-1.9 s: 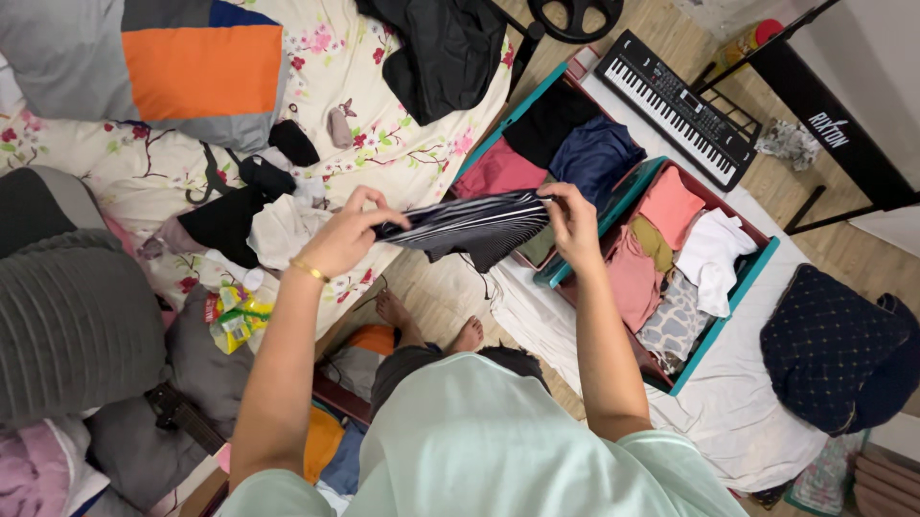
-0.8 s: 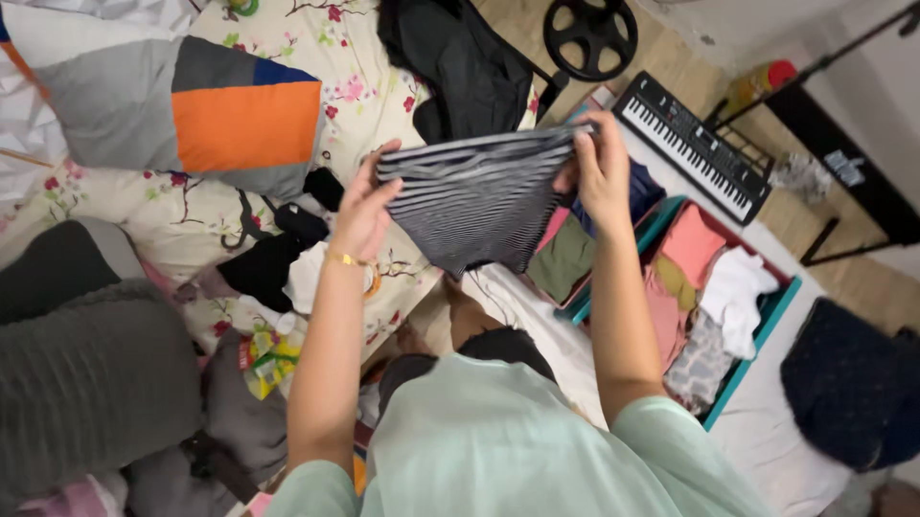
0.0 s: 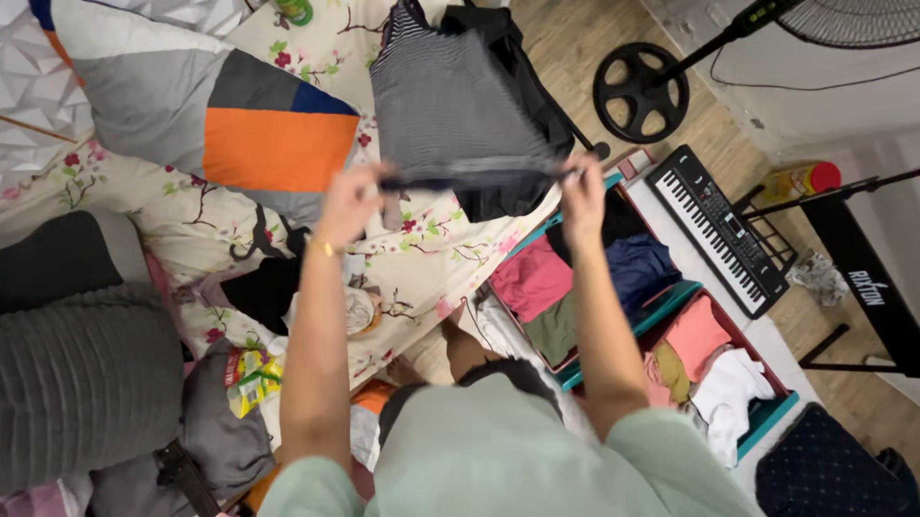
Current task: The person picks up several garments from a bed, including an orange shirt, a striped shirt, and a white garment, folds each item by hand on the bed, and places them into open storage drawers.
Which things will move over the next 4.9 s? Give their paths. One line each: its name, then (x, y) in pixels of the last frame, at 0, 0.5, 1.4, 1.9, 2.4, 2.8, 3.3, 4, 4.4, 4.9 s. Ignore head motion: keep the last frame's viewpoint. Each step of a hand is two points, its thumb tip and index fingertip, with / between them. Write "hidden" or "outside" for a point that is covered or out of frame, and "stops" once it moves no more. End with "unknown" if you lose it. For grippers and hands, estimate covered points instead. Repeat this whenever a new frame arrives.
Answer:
black and white striped tank top: (457, 122) (441, 245) (431, 176) (423, 169) (424, 169) (409, 125) (418, 168) (416, 165) (415, 170) (455, 273)
left hand: (392, 200)/(393, 179) (403, 331)/(406, 328) (385, 155)/(380, 153) (408, 179)/(394, 182) (411, 178)/(408, 177) (392, 122)/(386, 120) (378, 184)/(377, 190) (381, 175)/(371, 180) (389, 177)/(384, 182) (406, 263)/(413, 265)
right hand: (567, 177)/(567, 170) (513, 308)/(511, 304) (477, 125)/(476, 119) (444, 161)/(465, 135) (448, 178)/(455, 174) (453, 125)/(449, 130) (463, 175)/(464, 180) (455, 163)/(465, 162) (451, 167)/(454, 176) (493, 296)/(497, 287)

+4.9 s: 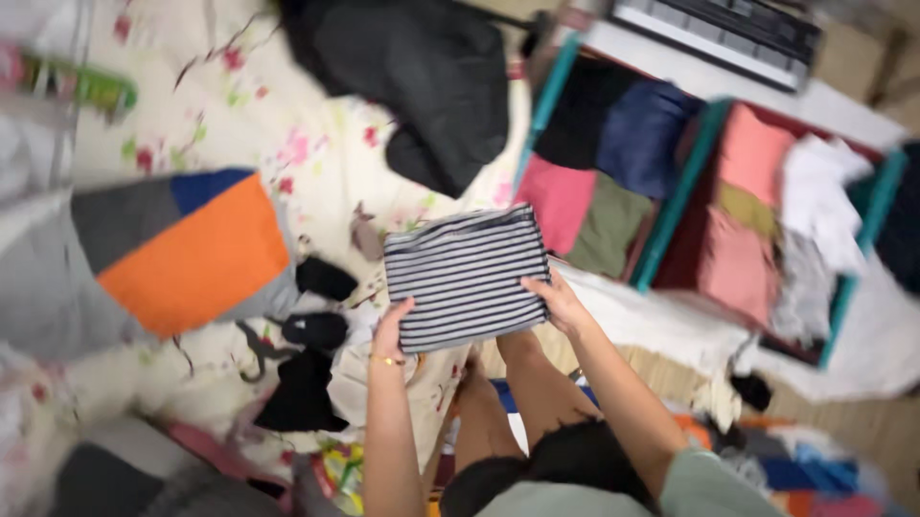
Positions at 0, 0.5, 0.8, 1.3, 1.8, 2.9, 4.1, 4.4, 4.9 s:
black and white striped tank top: (467, 279) (645, 368) (753, 455) outside outside outside outside stops
left hand: (412, 300)/(420, 294) (612, 351)/(619, 341) (778, 447)/(780, 438) (812, 498)/(797, 483) outside outside (452, 507)/outside outside outside
right hand: (523, 282)/(520, 266) (714, 407)/(683, 388) (764, 498)/(741, 476) outside outside (452, 513)/(451, 510) outside outside outside

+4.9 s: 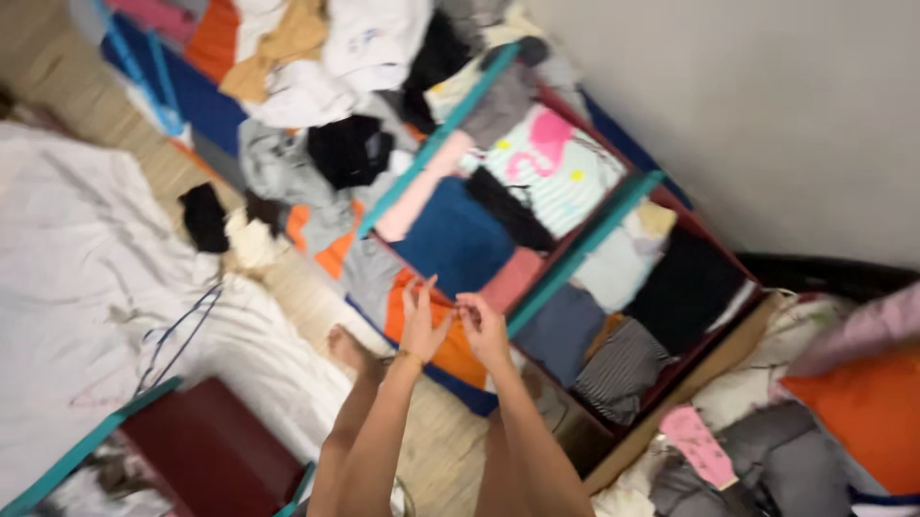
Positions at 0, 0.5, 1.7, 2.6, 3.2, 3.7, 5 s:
white printed shirt: (374, 36) (374, 36) (374, 36) (267, 18) (220, 177) (305, 280) outside
left hand: (454, 312)/(433, 275) (251, 220)/(233, 188) (318, 73)/(315, 62) (251, 69)/(246, 21) (106, 201)/(106, 141) (308, 306)/(322, 305) outside
right hand: (463, 310)/(460, 299) (313, 219)/(311, 216) (386, 59)/(390, 59) (238, 13)/(251, 31) (14, 17)/(57, 70) (277, 361)/(331, 317) outside

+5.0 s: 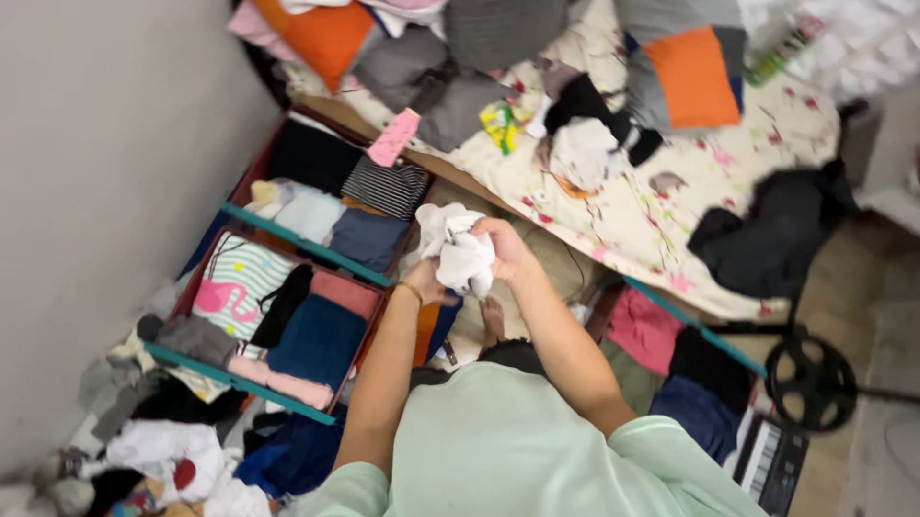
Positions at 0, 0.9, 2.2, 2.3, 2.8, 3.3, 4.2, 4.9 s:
white printed shirt: (457, 250) (568, 227) (655, 194) (657, 188) (717, 164) (760, 183) (776, 162) (741, 105)
left hand: (441, 245)/(455, 247) (557, 187)/(571, 194) (696, 134)/(689, 147) (700, 138)/(696, 146) (704, 137)/(702, 136) (835, 135)/(821, 151) outside outside/(887, 34)
right hand: (476, 231)/(453, 230) (603, 201)/(587, 194) (706, 172)/(704, 162) (715, 169)/(713, 157) (724, 191)/(726, 191) (805, 214)/(828, 205) (719, 174)/(744, 171) (698, 122)/(709, 119)

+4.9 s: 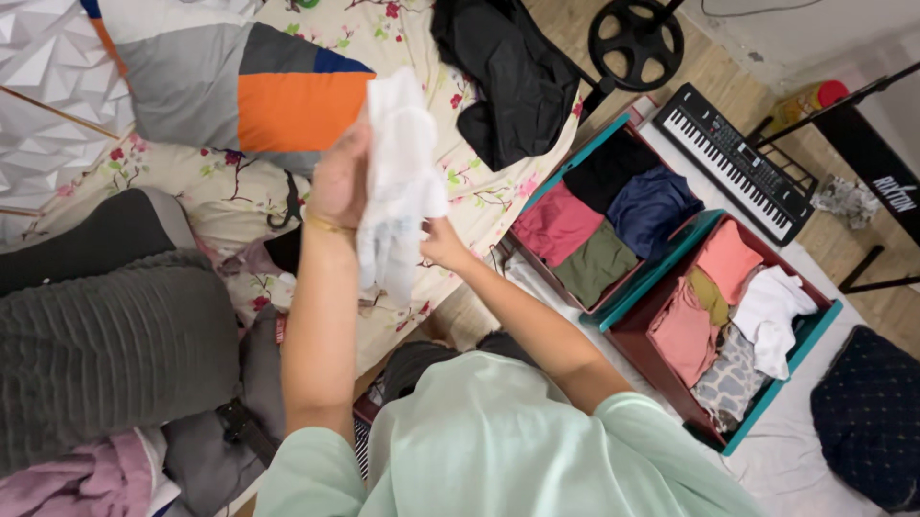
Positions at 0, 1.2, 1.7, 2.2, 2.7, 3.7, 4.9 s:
white printed shirt: (398, 187) (476, 261) (402, 253) (372, 231) (432, 188) (448, 18) (448, 161)
left hand: (368, 132)/(405, 109) (461, 216)/(462, 219) (407, 187)/(420, 183) (323, 167)/(326, 160) (330, 194)/(319, 180) (346, 111)/(341, 112) (384, 194)/(378, 196)
right hand: (403, 235)/(400, 215) (467, 241)/(469, 223) (462, 256)/(464, 247) (481, 236)/(485, 230) (572, 114)/(569, 113) outside (503, 78)/(509, 80)

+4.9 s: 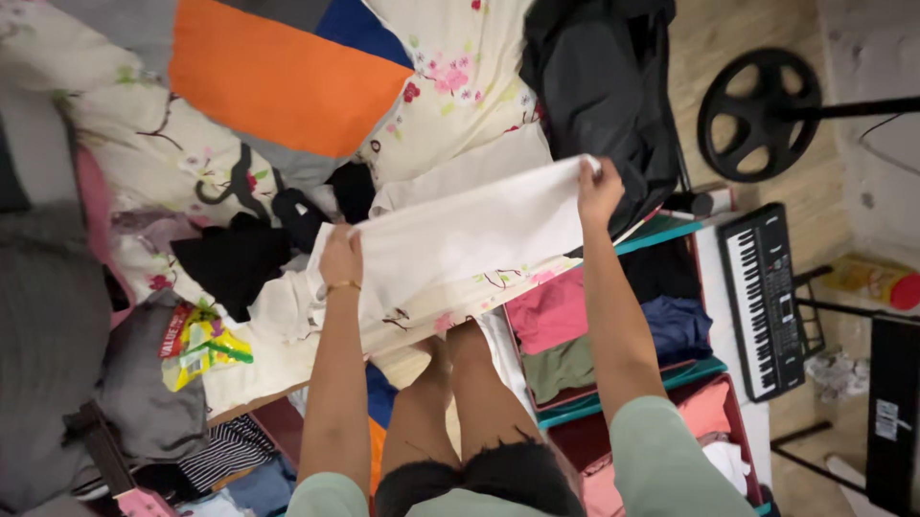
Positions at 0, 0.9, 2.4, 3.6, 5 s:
white printed shirt: (460, 233) (477, 209) (461, 262) (474, 190) (474, 182)
left hand: (359, 234)/(351, 230) (406, 221)/(396, 205) (367, 211)/(378, 215) (426, 272)/(412, 266) (435, 208)/(409, 185)
right hand: (584, 162)/(589, 165) (478, 255)/(471, 259) (567, 243)/(546, 236) (528, 242)/(535, 235) (517, 184)/(523, 181)

